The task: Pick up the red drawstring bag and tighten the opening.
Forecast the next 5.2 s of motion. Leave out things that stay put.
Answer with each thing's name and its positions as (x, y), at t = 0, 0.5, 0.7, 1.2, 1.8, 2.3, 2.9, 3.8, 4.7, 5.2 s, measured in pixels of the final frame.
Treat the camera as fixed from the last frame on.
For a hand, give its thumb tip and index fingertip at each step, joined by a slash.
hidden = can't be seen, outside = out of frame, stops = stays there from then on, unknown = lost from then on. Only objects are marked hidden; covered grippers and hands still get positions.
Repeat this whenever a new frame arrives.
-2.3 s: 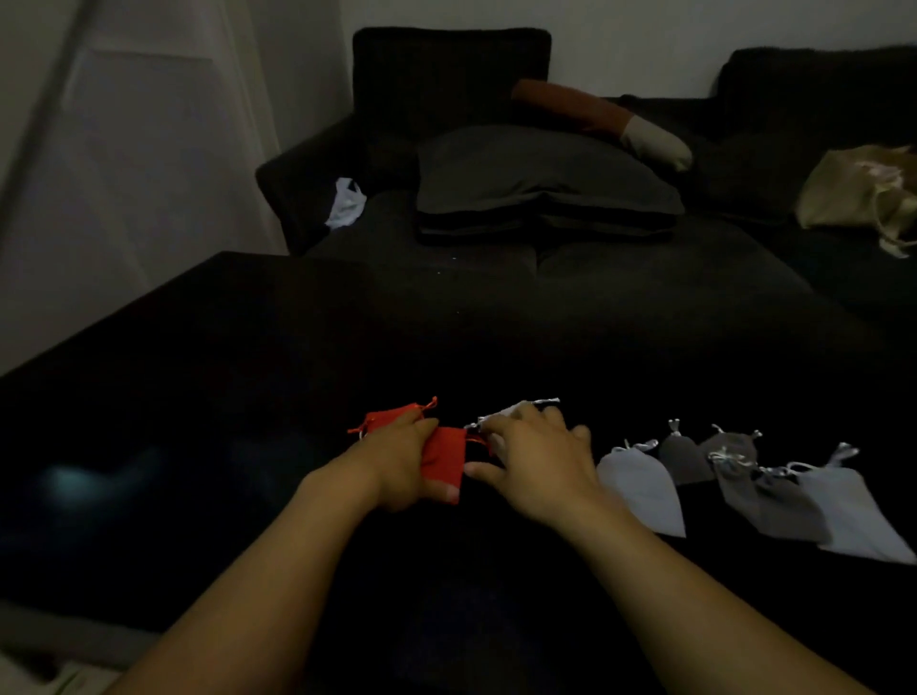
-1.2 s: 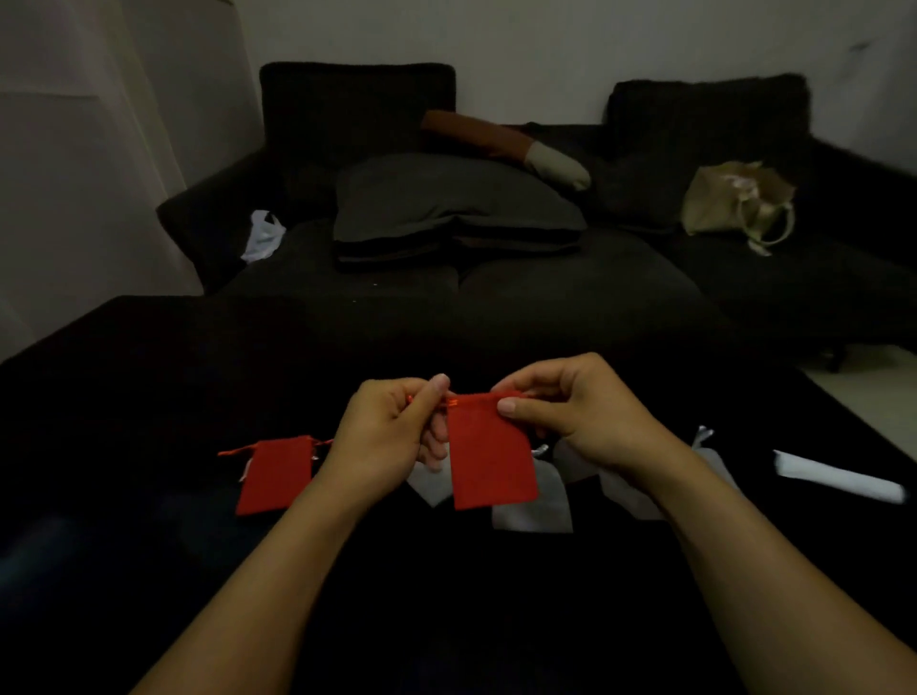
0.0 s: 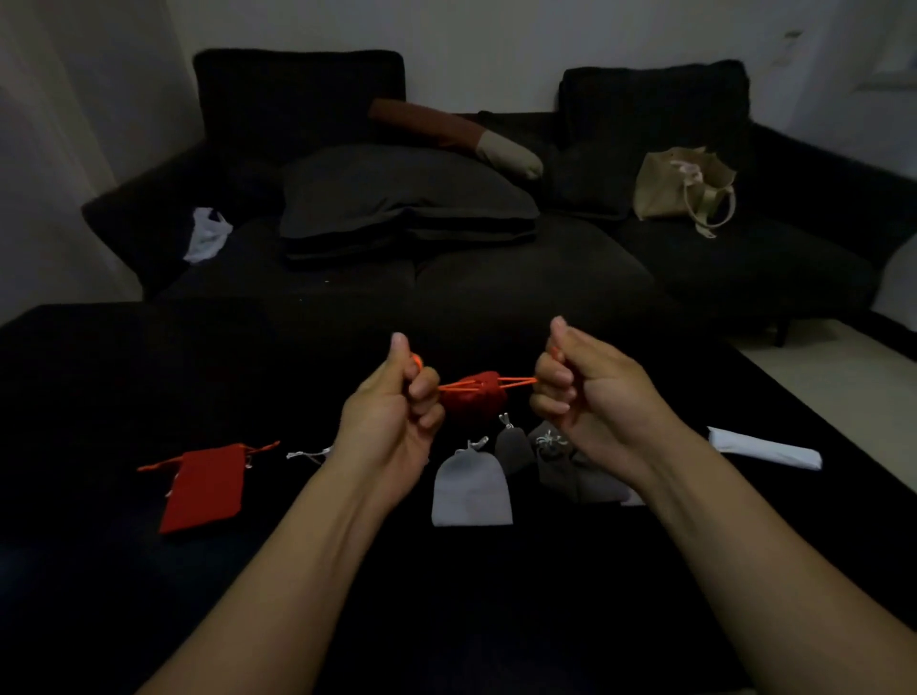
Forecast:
red drawstring bag: (471, 396) (469, 421) (478, 480) (485, 507) (493, 490) (470, 473) (485, 441) (481, 413) (489, 464) (457, 482)
left hand: (402, 331)/(412, 368) (457, 361)/(459, 335) (478, 377)/(503, 391) (493, 402)/(509, 446) (473, 392)/(500, 414) (488, 409)/(490, 396) (478, 404)/(483, 384) (417, 341)/(433, 347) (466, 439)/(475, 414) (478, 412)/(484, 431)
right hand: (551, 320)/(563, 354) (507, 370)/(495, 355) (508, 368)/(495, 359) (502, 379)/(494, 387) (513, 389)/(499, 380) (484, 421)/(480, 424) (485, 403)/(485, 408) (538, 335)/(547, 360) (485, 430)/(502, 454) (471, 415)/(483, 444)

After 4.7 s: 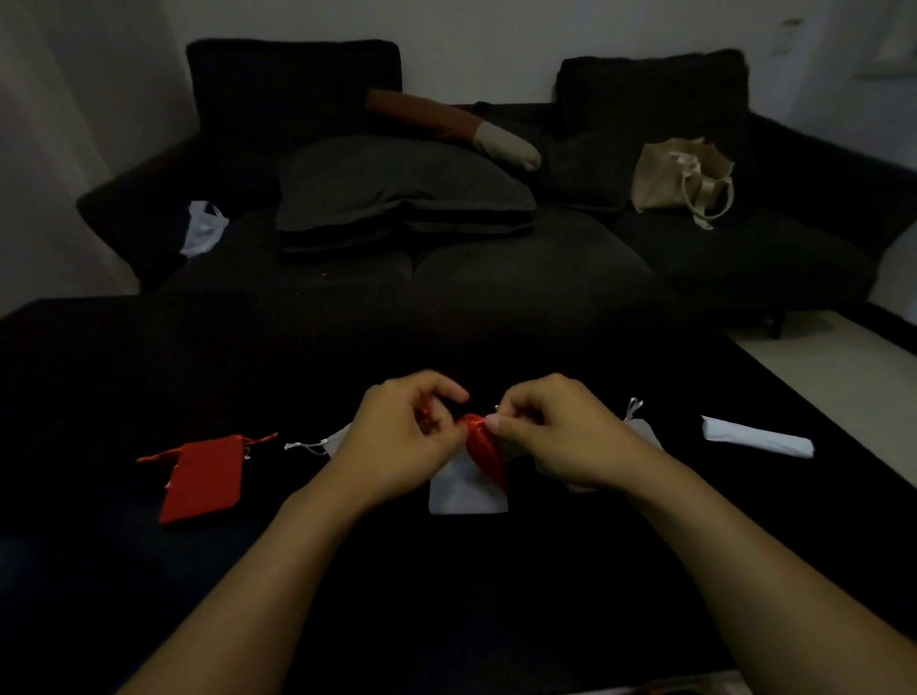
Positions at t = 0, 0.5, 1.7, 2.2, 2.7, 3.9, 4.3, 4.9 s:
red drawstring bag: (484, 453) (452, 470) (457, 492) (441, 462) (440, 461) (481, 459) (481, 452) (489, 461)
left hand: (461, 428)/(470, 404) (473, 401)/(479, 420) (461, 419)/(471, 418) (456, 399)/(475, 398) (455, 402)/(457, 387) (466, 401)/(474, 375) (462, 390)/(467, 383) (471, 394)/(473, 377)
right hand: (480, 419)/(497, 443) (467, 405)/(479, 434) (473, 419)/(459, 409) (476, 396)/(476, 403) (491, 408)/(485, 410) (480, 398)/(480, 401) (473, 398)/(466, 402) (484, 397)/(462, 408)

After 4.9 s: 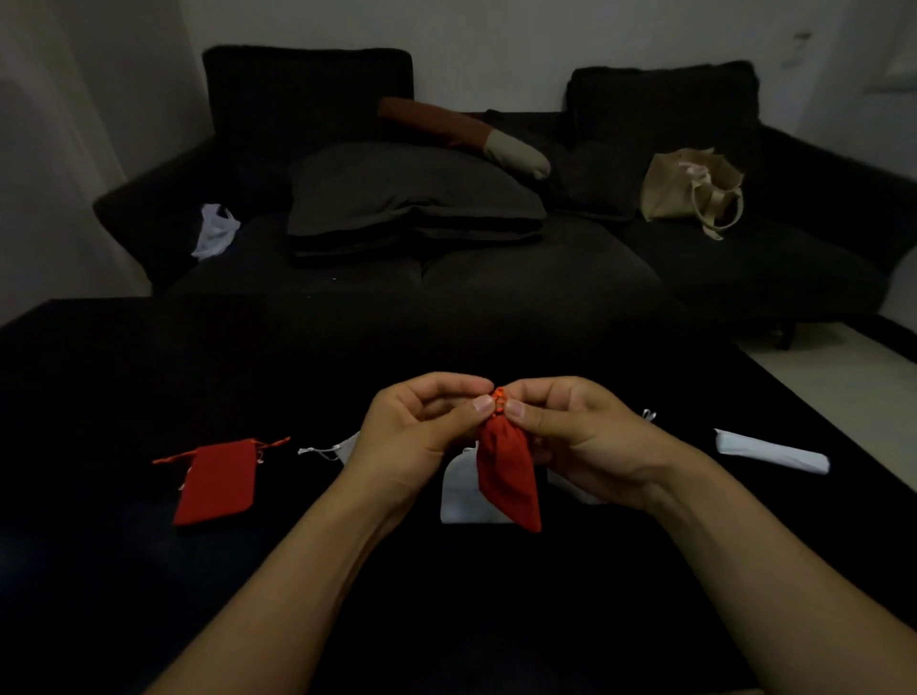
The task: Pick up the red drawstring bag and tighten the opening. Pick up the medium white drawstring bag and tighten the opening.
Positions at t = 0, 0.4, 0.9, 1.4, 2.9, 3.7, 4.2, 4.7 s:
red drawstring bag: (507, 471) (508, 478) (503, 484) (498, 478) (478, 375) (485, 415) stops
medium white drawstring bag: (347, 449) (347, 449) (347, 449) (347, 449) (399, 461) (408, 447) (444, 433) (477, 423)
left hand: (490, 405)/(491, 387) (496, 417)/(501, 394) (505, 434)/(515, 420) (503, 422)/(511, 414) (399, 426)/(366, 388) (408, 435)/(414, 409) (420, 360)/(443, 366) (427, 349)/(455, 364)
right hand: (501, 408)/(480, 418) (499, 395)/(486, 431) (499, 411)/(498, 422) (497, 405)/(492, 417) (484, 400)/(494, 379) (442, 412)/(436, 415) (476, 412)/(475, 434) (529, 360)/(517, 397)

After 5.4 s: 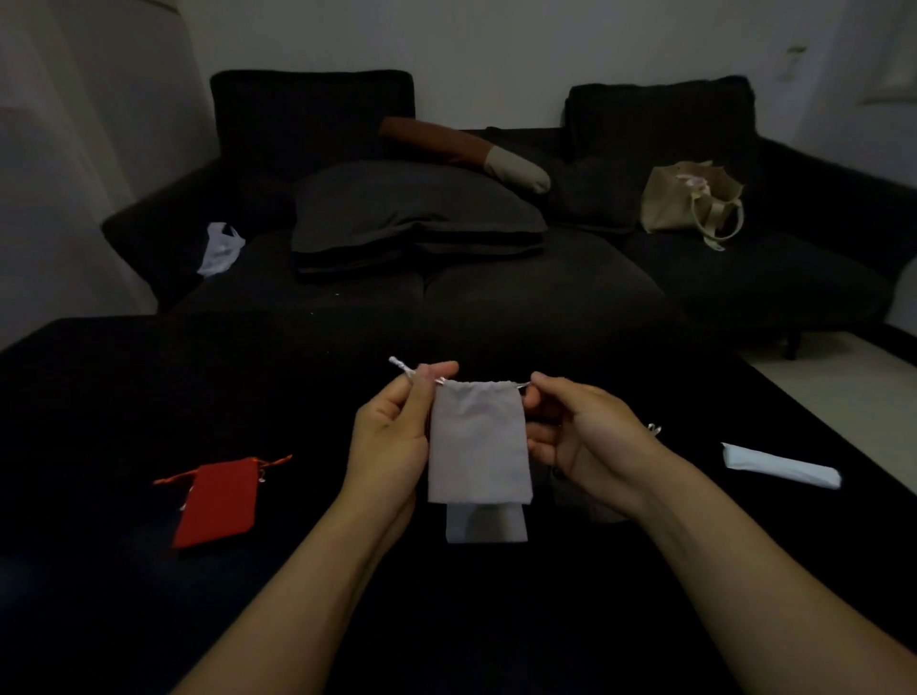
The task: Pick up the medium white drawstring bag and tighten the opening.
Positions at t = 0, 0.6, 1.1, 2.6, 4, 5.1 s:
medium white drawstring bag: (479, 441) (461, 406) (492, 463) (440, 439) (454, 519) (481, 491)
left hand: (428, 367)/(454, 363) (346, 360)/(369, 392) (390, 366)/(434, 404) (372, 378)/(394, 371) (442, 421)/(441, 467) (458, 412)/(479, 452)
right hand: (527, 374)/(523, 401) (559, 350)/(577, 375) (548, 356)/(564, 395) (410, 464)/(420, 427) (441, 401)/(433, 337) (468, 418)/(464, 429)

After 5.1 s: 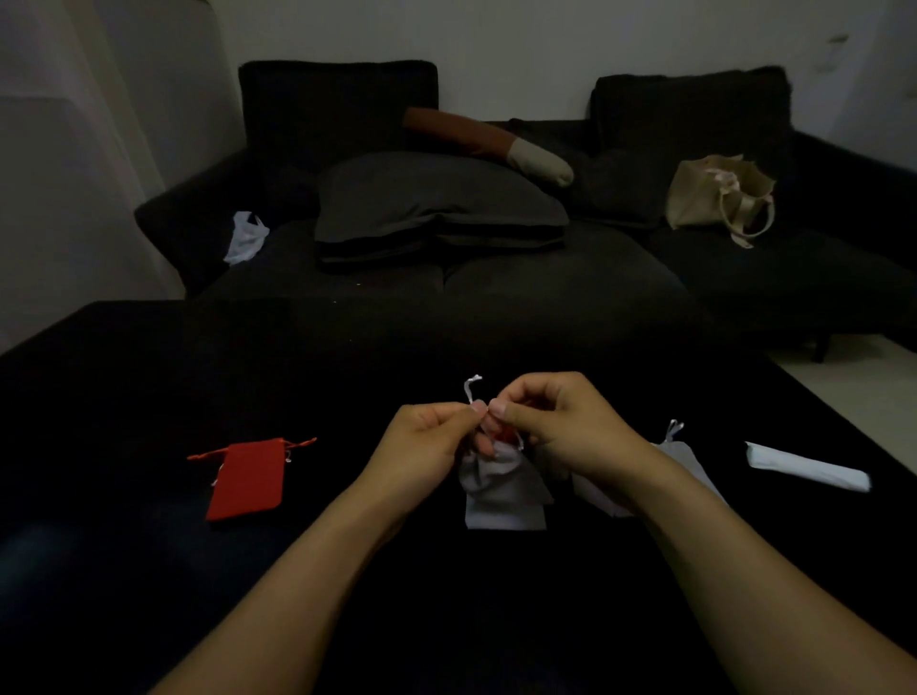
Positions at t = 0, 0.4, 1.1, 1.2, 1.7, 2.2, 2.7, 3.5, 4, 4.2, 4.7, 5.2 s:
medium white drawstring bag: (504, 477) (489, 490) (496, 488) (495, 486) (498, 481) (488, 476) (487, 480) (506, 505) (496, 466) (503, 476) (511, 454) (487, 427)
left hand: (483, 400)/(503, 439) (480, 405)/(487, 411) (476, 410)/(478, 385) (478, 409)/(479, 385) (474, 405)/(476, 386) (463, 407)/(470, 389) (463, 420)/(487, 412) (475, 444)/(489, 450) (462, 399)/(484, 426) (479, 402)/(490, 435) (477, 392)/(480, 432) (475, 394)/(483, 431)
right hand: (492, 406)/(488, 416) (485, 430)/(477, 431) (484, 413)/(463, 416) (482, 413)/(461, 416) (479, 411)/(469, 419) (491, 386)/(481, 408) (472, 441)/(461, 467) (480, 423)/(498, 462) (511, 362)/(519, 391) (499, 367)/(499, 397) (512, 377)/(491, 349) (516, 391)/(495, 360)

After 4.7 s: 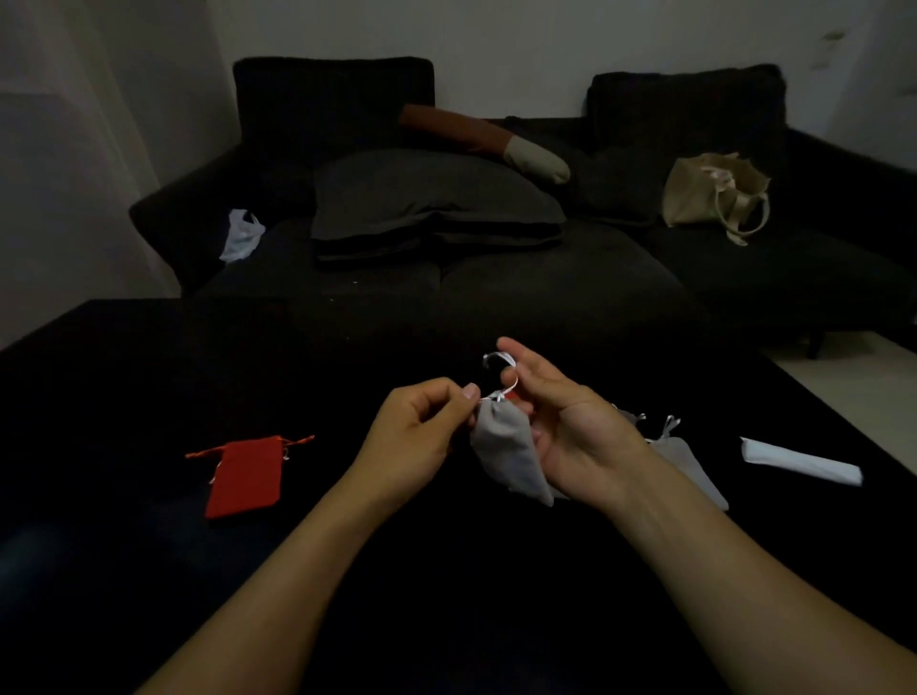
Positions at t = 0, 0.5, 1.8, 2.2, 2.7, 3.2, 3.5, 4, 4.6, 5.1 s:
medium white drawstring bag: (509, 450) (485, 423) (494, 465) (477, 468) (493, 482) (475, 477) (472, 479) (479, 481) (478, 479) (481, 466)
left hand: (475, 388)/(478, 428) (473, 390)/(481, 427) (465, 407)/(471, 429) (463, 400)/(482, 399) (469, 437)/(480, 424) (470, 437)/(486, 436) (476, 444)/(490, 436) (482, 424)/(489, 407) (480, 419)/(470, 391) (474, 407)/(466, 387)
right hand: (509, 374)/(488, 346) (513, 388)/(492, 357) (487, 424)/(474, 429) (505, 404)/(486, 426) (495, 426)/(497, 438) (469, 418)/(479, 437) (483, 431)/(482, 439) (491, 409)/(500, 414) (484, 399)/(481, 419) (491, 398)/(479, 409)

